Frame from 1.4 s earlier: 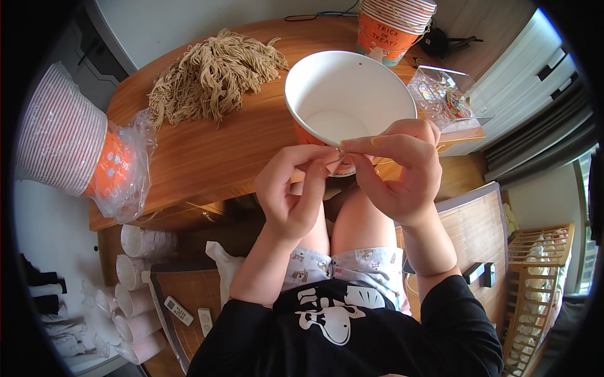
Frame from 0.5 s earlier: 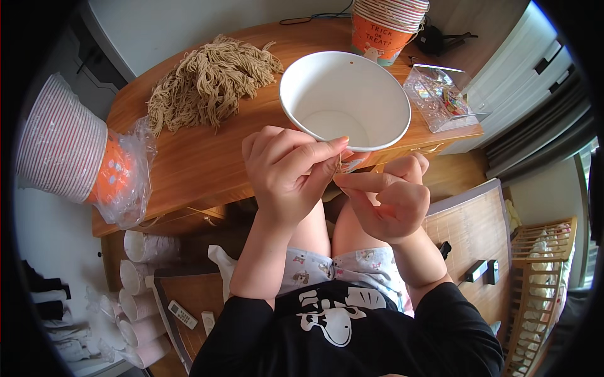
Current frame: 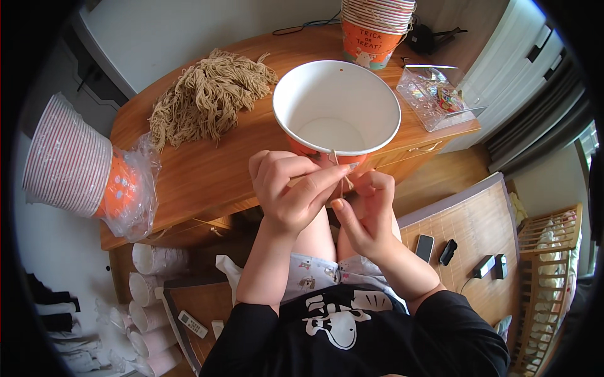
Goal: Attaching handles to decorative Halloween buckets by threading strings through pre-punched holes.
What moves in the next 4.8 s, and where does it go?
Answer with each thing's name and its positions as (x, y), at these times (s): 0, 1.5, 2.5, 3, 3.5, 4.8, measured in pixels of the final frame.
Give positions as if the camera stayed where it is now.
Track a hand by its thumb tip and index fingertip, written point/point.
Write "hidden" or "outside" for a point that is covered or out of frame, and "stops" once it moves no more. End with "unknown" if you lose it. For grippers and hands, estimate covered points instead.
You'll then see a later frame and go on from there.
orange Halloween paper bucket: (336, 115) (349, 134) (344, 122) (344, 122) (344, 122) (322, 129)
tan twine string: (341, 177) (385, 110) (383, 133) (393, 142) (396, 144) (361, 170)
left hand: (334, 169)/(344, 165) (239, 175)/(232, 161) (274, 187)/(283, 169) (368, 216)/(373, 221) (362, 218)/(367, 222) (304, 165)/(298, 162)
right hand: (329, 203)/(356, 180) (410, 181)/(399, 169) (372, 191)/(389, 168) (379, 209)/(393, 182) (369, 211)/(387, 187) (351, 121)/(338, 100)

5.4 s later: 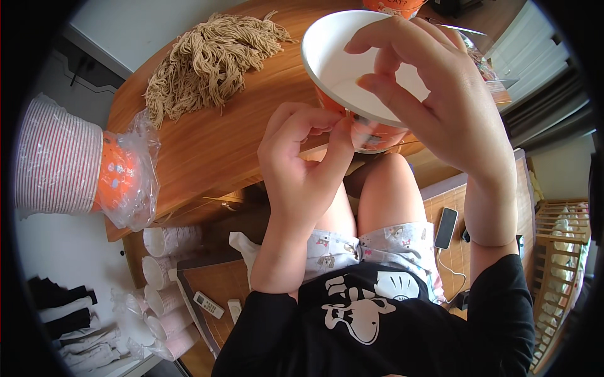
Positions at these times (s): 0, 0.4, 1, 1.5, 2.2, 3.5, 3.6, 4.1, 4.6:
orange Halloween paper bucket: (359, 80) (363, 79) (372, 79) (387, 74) (377, 61) stops
tan twine string: (401, 143) (399, 142) (375, 133) (450, 101) (440, 87) (395, 82) (394, 80) (383, 82) (380, 73)
left hand: (345, 125)/(336, 125) (345, 119)/(336, 120) (336, 117)/(340, 126) (351, 120)/(358, 126) (352, 115)/(347, 110) (363, 120)/(365, 112) (366, 124)/(365, 114) (361, 125)/(359, 113) (375, 140)/(372, 118)
right hand: (382, 75)/(359, 48) (378, 90)/(339, 52) (372, 88)/(333, 48) (372, 152)/(372, 138) (367, 148)/(377, 123) (380, 154)/(388, 144) (389, 145)/(405, 137) (386, 134)/(398, 123) (390, 142)/(398, 132)

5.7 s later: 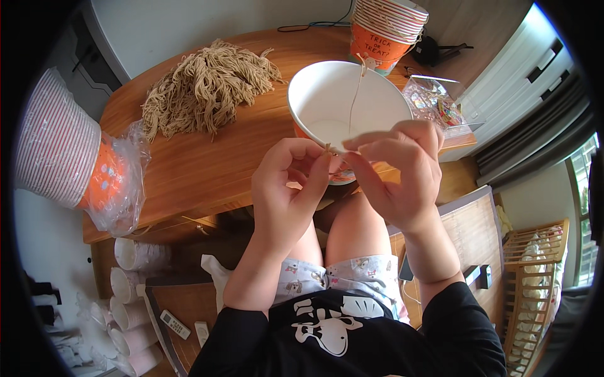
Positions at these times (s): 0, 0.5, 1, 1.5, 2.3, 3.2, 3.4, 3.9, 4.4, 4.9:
tan twine string: (352, 111) (352, 110) (351, 111) (351, 112) (351, 112) (352, 111) (351, 111) (350, 112) (350, 126) (350, 124)
left hand: (326, 161)/(322, 156) (331, 167)/(326, 157) (325, 168)/(323, 159) (330, 170)/(327, 162) (330, 167)/(328, 160) (334, 165)/(330, 158) (335, 164)/(330, 158) (330, 160)/(326, 147) (341, 158)/(347, 150) (339, 157)/(350, 148)
right hand: (347, 163)/(354, 148) (346, 161)/(346, 146) (349, 162)/(352, 152) (348, 162)/(351, 148) (350, 162)/(365, 148) (352, 160)/(373, 140) (350, 165)/(362, 147) (354, 160)/(370, 141) (361, 185)/(376, 188) (355, 191)/(367, 181)

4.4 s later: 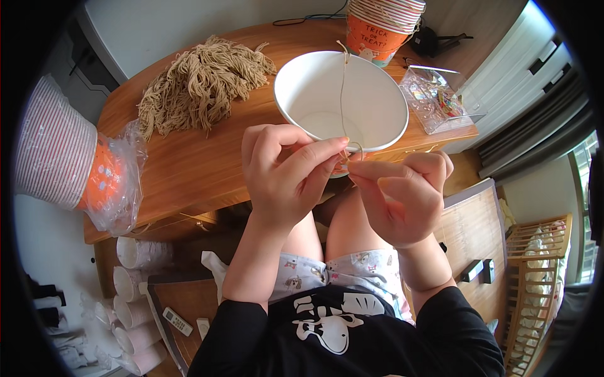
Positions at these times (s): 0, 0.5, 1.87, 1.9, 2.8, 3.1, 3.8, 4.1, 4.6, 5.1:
orange Halloween paper bucket: (341, 107) (341, 107) (341, 106) (342, 106) (343, 107) (343, 107) (355, 110) (353, 102) outside outside
tan twine string: (343, 118) (343, 116) (340, 112) (341, 112) (365, 127) (368, 132) hidden hidden hidden hidden
left hand: (335, 151)/(340, 143) (333, 149)/(343, 140) (344, 162)/(344, 157) (343, 162)/(343, 156) (341, 166)/(347, 162) (330, 158)/(333, 156) (336, 170)/(324, 163) (324, 150)/(328, 135) outside outside
right hand: (356, 179)/(370, 182) (350, 185)/(361, 174) (368, 163)/(375, 150) (368, 161)/(375, 150) (365, 184)/(384, 181) (370, 195)/(398, 197) (387, 152)/(390, 141) (379, 216)/(380, 210) (379, 251)/(386, 237) (371, 254)/(379, 241)

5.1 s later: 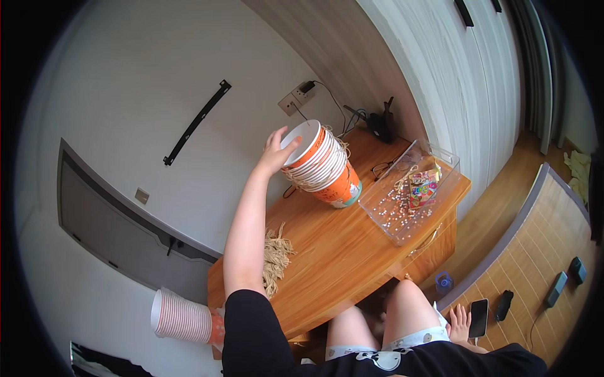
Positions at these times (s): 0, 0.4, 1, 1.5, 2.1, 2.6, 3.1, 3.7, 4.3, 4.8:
orange Halloween paper bucket: hidden hidden (155, 308) (158, 305) (156, 307) (132, 314) (197, 334) (270, 307) (271, 307) (272, 301)
tan twine string: hidden hidden hidden hidden hidden (268, 251) (271, 241) (297, 269) (341, 312) (308, 342)
plastic-wrapped stack of buckets: (187, 318) (187, 318) (196, 321) (201, 321) (203, 317) (196, 317) stops
left hand: (299, 138)/(284, 127) (311, 147)/(286, 127) (164, 308)/(158, 307) (169, 309)/(170, 311) (169, 311)/(167, 310) (133, 313)/(131, 312) (216, 364)/(206, 359) (270, 330)/(265, 328) (250, 329)/(260, 313) (270, 354)/(309, 346)

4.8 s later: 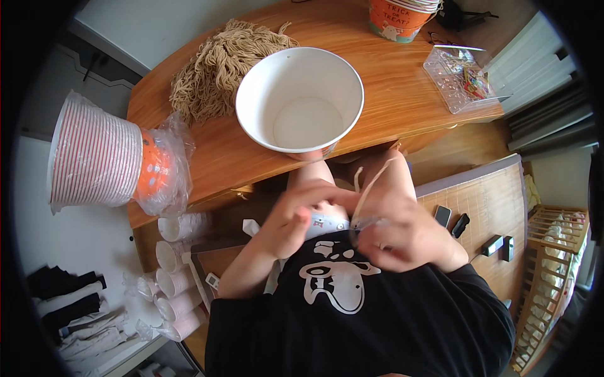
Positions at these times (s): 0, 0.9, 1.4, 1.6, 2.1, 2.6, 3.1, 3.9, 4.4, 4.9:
orange Halloween paper bucket: (299, 104) (299, 104) (299, 104) (299, 104) (299, 104) (299, 104) (305, 109) (299, 107) (309, 108) (315, 108)
tan twine string: (366, 191) (351, 209) (338, 214) (343, 202) (334, 193) (311, 167) (308, 166) (308, 160) (309, 164) (324, 165)
left hand: (304, 214)/(346, 199) (335, 211)/(324, 240) (327, 210)/(339, 228) (339, 199)/(346, 214) (330, 200)/(330, 195) (308, 176)/(302, 181) (304, 172)/(296, 181) (310, 165)/(301, 169) (305, 172)/(313, 166) (315, 170)/(320, 162)
right hand: (366, 245)/(368, 239) (361, 203)/(341, 173) (349, 207)/(348, 197) (346, 209)/(345, 199) (344, 200)/(335, 189) (337, 156)/(329, 132) (331, 160)/(320, 142) (314, 142)/(293, 140) (329, 179)/(308, 166) (321, 181)/(336, 169)

